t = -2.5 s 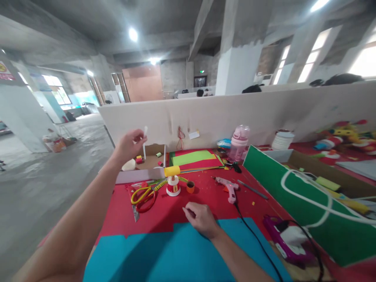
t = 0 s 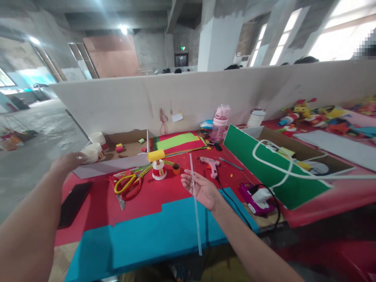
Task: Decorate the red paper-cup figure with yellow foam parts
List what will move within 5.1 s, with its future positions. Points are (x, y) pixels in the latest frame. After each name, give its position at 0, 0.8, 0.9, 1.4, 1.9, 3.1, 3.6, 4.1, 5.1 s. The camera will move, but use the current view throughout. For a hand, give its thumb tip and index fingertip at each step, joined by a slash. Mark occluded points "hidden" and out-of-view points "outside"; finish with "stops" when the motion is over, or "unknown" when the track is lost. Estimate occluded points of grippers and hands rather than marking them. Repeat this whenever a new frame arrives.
long translucent glue stick: (195, 201) (184, 189) (183, 190) (175, 206) (157, 214) (183, 189) (195, 179) (212, 159) (226, 171)
pink hot glue gun: (211, 164) (211, 164) (211, 164) (211, 164) hidden (193, 158) (181, 163) (171, 167) (175, 165)
left hand: (92, 155)/(87, 157) (186, 196)/(185, 206) (186, 196)/(183, 208) (172, 214)/(172, 228) (159, 226)/(164, 234) (188, 177)/(190, 183) (186, 175)/(190, 177) (178, 171)/(181, 169) (179, 174)/(182, 171)
right hand: (191, 175)/(187, 170) (186, 165)/(184, 172) (184, 166)/(182, 174) (189, 157)/(187, 163) (206, 155)/(204, 152) (196, 164)/(196, 163) (188, 175)/(189, 171) (201, 168)/(197, 162) (220, 170)/(211, 164)

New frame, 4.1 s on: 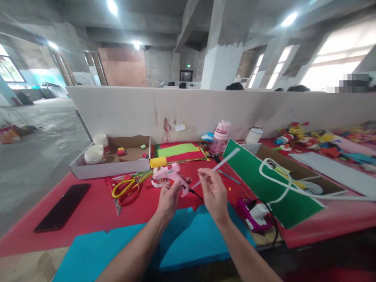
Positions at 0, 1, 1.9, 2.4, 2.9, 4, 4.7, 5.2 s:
long translucent glue stick: (214, 170) (227, 183) (226, 184) (228, 188) (227, 186) (229, 193) (229, 194) (218, 187)
pink hot glue gun: (173, 175) (177, 173) (178, 175) (181, 177) (180, 176) (185, 179) (185, 178) (177, 173)
left hand: (180, 179)/(182, 178) (180, 182)/(183, 180) (183, 184)/(184, 183) (185, 187)/(187, 186) (186, 187)/(188, 186) (191, 191)/(191, 187) (191, 190)/(191, 190) (182, 183)/(185, 181)
right hand: (203, 178)/(199, 172) (220, 182)/(212, 175) (220, 183)/(211, 177) (217, 185)/(209, 181) (215, 183)/(207, 179) (205, 183)/(203, 184) (203, 185)/(202, 180) (204, 183)/(198, 182)

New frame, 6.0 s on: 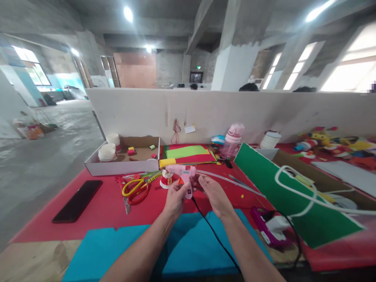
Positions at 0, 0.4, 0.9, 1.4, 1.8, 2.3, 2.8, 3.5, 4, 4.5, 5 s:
long translucent glue stick: (230, 180) (230, 185) (228, 179) (238, 184) (243, 185) (241, 183) (248, 192) (246, 199) stops
pink hot glue gun: (183, 173) (184, 174) (183, 174) (197, 168) (202, 169) (200, 169) (191, 174) (186, 177) stops
red paper-cup figure with yellow foam parts: (167, 175) (167, 175) (167, 175) (167, 175) (167, 174) (151, 165) (153, 163) (156, 165) stops
left hand: (190, 182)/(191, 180) (190, 183)/(192, 181) (191, 182)/(190, 179) (170, 185)/(169, 188) (170, 179)/(164, 171) (157, 166)/(153, 163) (145, 159)/(154, 159) (149, 161)/(157, 162) stops
right hand: (197, 177)/(193, 175) (201, 173)/(201, 170) (196, 172)/(191, 175) (197, 170)/(191, 174) (204, 170)/(197, 175) (200, 172)/(192, 176) (188, 180)/(184, 181) (184, 185)/(181, 181) (183, 185)/(180, 181) (185, 183)/(183, 180) (185, 182)/(184, 180)

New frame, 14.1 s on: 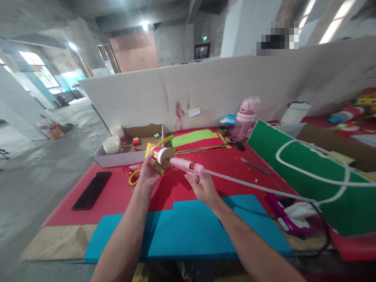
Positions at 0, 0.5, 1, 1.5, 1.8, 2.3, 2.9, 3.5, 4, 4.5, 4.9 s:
long translucent glue stick: (258, 187) (258, 187) (258, 188) (258, 200) (264, 197) (264, 197) (257, 199) (265, 193) stops

